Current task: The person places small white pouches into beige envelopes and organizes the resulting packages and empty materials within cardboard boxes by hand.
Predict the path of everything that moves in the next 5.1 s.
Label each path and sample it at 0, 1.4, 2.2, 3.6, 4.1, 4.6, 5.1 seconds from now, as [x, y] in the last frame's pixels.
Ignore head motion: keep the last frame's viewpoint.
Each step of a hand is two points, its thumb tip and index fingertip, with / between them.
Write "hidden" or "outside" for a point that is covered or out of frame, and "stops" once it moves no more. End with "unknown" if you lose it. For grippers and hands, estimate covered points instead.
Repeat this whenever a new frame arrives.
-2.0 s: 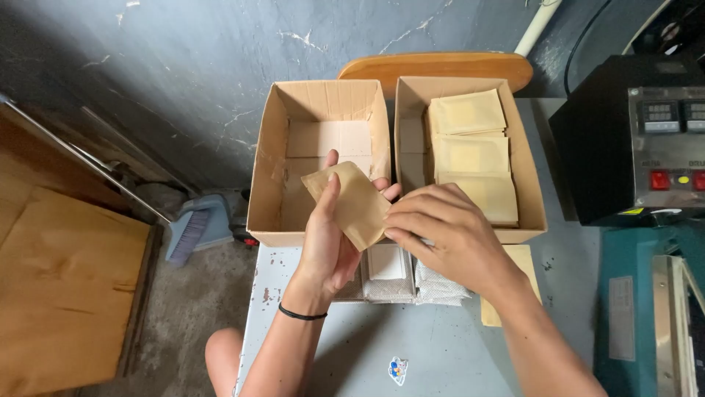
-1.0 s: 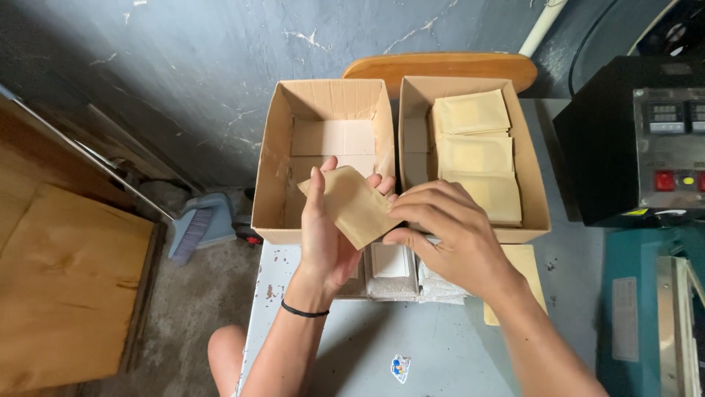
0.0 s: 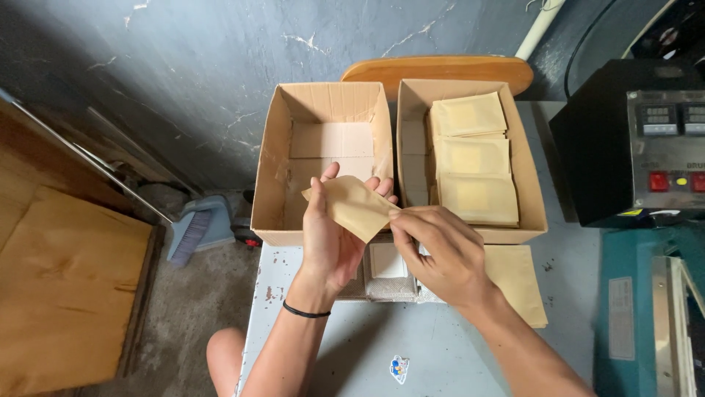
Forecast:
beige paper envelope: [355, 206] [356, 207] [372, 195] [362, 202] [367, 204] [366, 204] [357, 199]
small white pouch: hidden hidden hidden [446, 260] [448, 255] [469, 257] [467, 231]
left hand: [314, 176]/[340, 163] [328, 175]/[342, 180] [281, 175]/[329, 177] [353, 187]/[341, 168] [359, 189]/[347, 166] [357, 188]/[346, 166] [344, 187]/[327, 158]
right hand: [395, 219]/[388, 221] [397, 227]/[386, 227] [389, 233]/[387, 234] [438, 270]/[466, 250] [451, 259]/[465, 246] [486, 254]/[490, 240] [479, 240]/[468, 213]

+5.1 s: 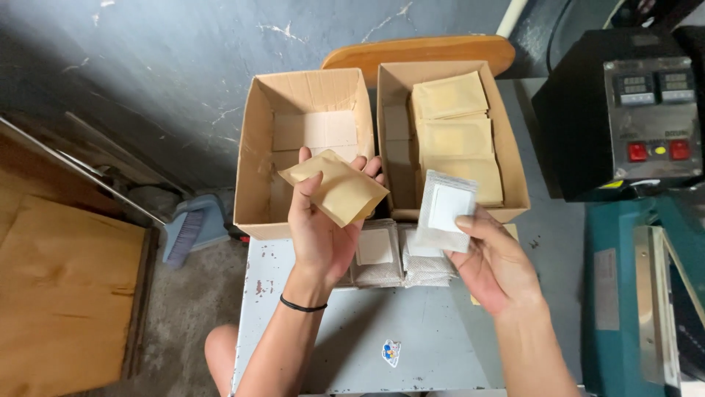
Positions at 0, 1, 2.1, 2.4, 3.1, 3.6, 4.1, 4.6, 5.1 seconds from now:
beige paper envelope: [335, 187] [317, 185] [324, 185] [326, 184] [328, 186] [329, 186] [332, 185] [337, 187] [330, 185]
small white pouch: [446, 212] [389, 227] [379, 238] [381, 239] [380, 242] [378, 242] [378, 241] [377, 238] [370, 229]
left hand: [319, 175]/[304, 148] [285, 166]/[279, 141] [295, 168]/[283, 138] [299, 167]/[288, 137] [301, 164]/[291, 137] [303, 166]/[294, 135] [304, 165]/[302, 126] [310, 168]/[309, 126] [309, 168]/[302, 125]
right hand: [460, 220]/[449, 194] [375, 206]/[374, 220] [363, 212]/[352, 224] [363, 209]/[352, 224] [362, 215]/[355, 228] [366, 210]/[354, 231] [364, 209]/[353, 230] [373, 225]/[371, 216] [377, 228]/[370, 200]

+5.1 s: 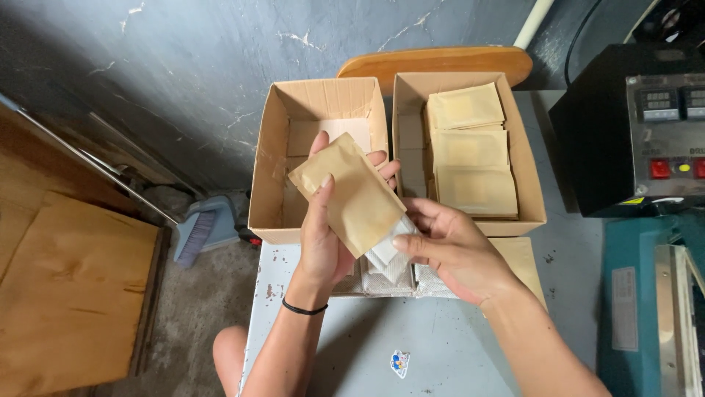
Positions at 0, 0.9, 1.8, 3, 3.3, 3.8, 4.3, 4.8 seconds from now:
beige paper envelope: [347, 194] [345, 192] [344, 189] [346, 196] [348, 194] [348, 194] [351, 188] [392, 172]
small white pouch: [384, 239] [380, 228] hidden [350, 226] [351, 225] hidden hidden hidden
left hand: [327, 177]/[321, 135] [331, 183]/[312, 136] [351, 186]/[305, 136] [332, 176]/[361, 168] [331, 172]/[364, 169] [335, 174]/[367, 164] [342, 179]/[367, 159] [413, 211]/[409, 202]
right hand: [393, 239]/[386, 210] [391, 235]/[393, 226] [399, 222]/[397, 221] [379, 234]/[358, 219] [377, 234]/[361, 221] [388, 235]/[367, 224] [417, 224]/[393, 230] [425, 195]/[426, 214]

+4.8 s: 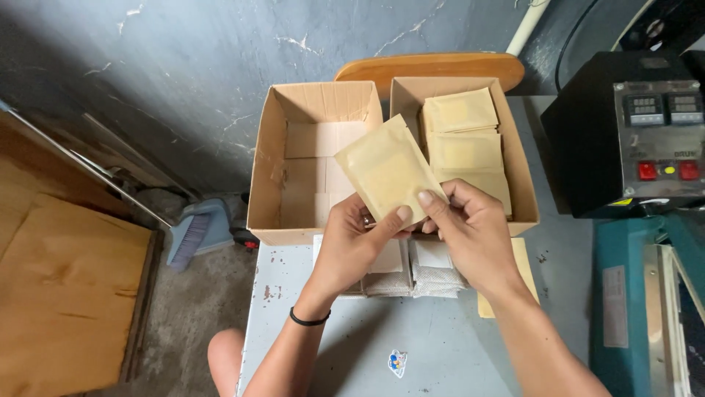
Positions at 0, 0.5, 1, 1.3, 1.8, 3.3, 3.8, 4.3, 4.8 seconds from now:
beige paper envelope: [391, 172] [396, 177] [394, 180] [393, 183] [404, 214] [472, 188] [467, 193] stops
left hand: [412, 210]/[407, 202] [417, 216]/[406, 208] [412, 223]/[406, 212] [415, 219]/[404, 210] [417, 211]/[409, 213] [441, 197]/[438, 169] [445, 189]/[443, 164] [456, 191]/[452, 164] [462, 195]/[448, 171]
right hand: [423, 194]/[424, 213] [431, 204]/[431, 227] [427, 210]/[431, 229] [420, 207]/[427, 229] [419, 209]/[434, 232] [506, 187]/[519, 174] [492, 187]/[482, 161] [481, 189]/[477, 164] [475, 197]/[475, 171]

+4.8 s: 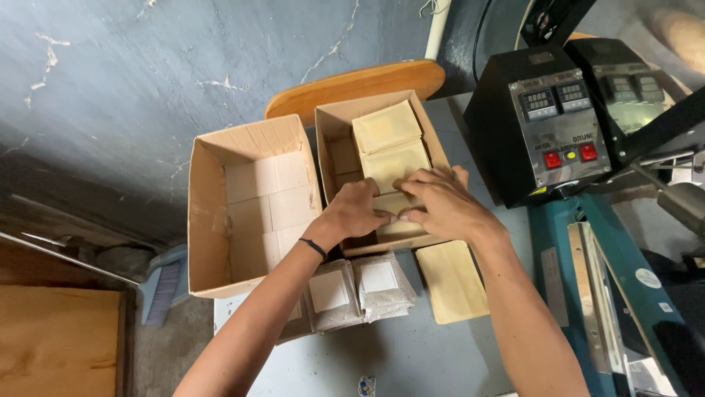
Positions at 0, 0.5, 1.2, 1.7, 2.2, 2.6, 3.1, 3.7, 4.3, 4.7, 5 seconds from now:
beige paper envelope: [453, 281] [453, 281] [453, 281] [455, 284] [456, 293] [372, 252] [317, 232] [317, 230] [308, 229] stops
left hand: [389, 218]/[376, 194] [381, 213]/[369, 195] [445, 349]/[453, 319] [449, 346]/[453, 316] [446, 339]/[446, 314] [330, 244]/[338, 248] [268, 240]/[283, 243] [319, 274]/[313, 258] [318, 274]/[314, 265] stops
right hand: [403, 216]/[400, 189] [410, 209]/[401, 186] [446, 294]/[478, 264] [453, 294]/[471, 281] [475, 283]/[474, 277] [386, 252]/[395, 232] [347, 232]/[355, 235] [345, 247]/[343, 243] [325, 275]/[316, 257] [326, 272]/[320, 256] [328, 269]/[320, 255]

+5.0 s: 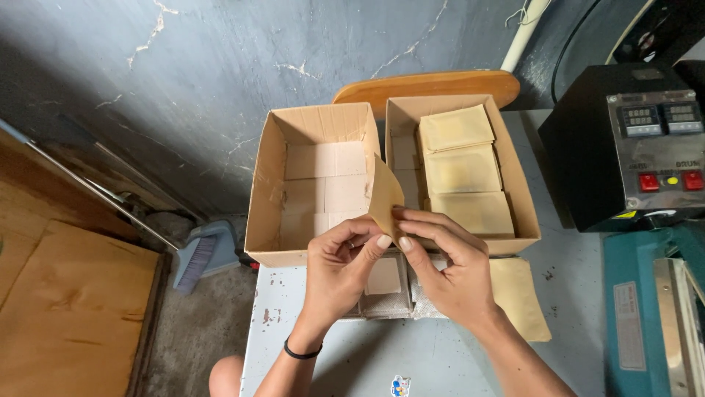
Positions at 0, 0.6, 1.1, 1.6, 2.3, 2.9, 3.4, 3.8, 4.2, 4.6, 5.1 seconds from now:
beige paper envelope: [384, 200] [385, 202] [384, 196] [386, 219] [391, 213] [392, 219] [393, 203] [359, 213] [357, 218] [352, 216] [350, 213]
left hand: [387, 240]/[387, 237] [387, 234]/[387, 233] [394, 246]/[396, 247] [337, 209]/[343, 206] [344, 215]/[351, 215] [341, 212]/[346, 216] [329, 203]/[335, 195] [325, 187]/[329, 168] [322, 190]/[333, 170] [295, 190]/[327, 177] [340, 191]/[326, 181]
right hand: [404, 239]/[397, 224] [395, 246]/[398, 226] [402, 237]/[393, 233] [426, 237]/[421, 234] [446, 219]/[432, 217] [433, 218]/[431, 227] [428, 214]/[432, 224] [391, 235]/[386, 240] [374, 252]/[372, 251] [366, 263]/[362, 248] [392, 265]/[366, 242]

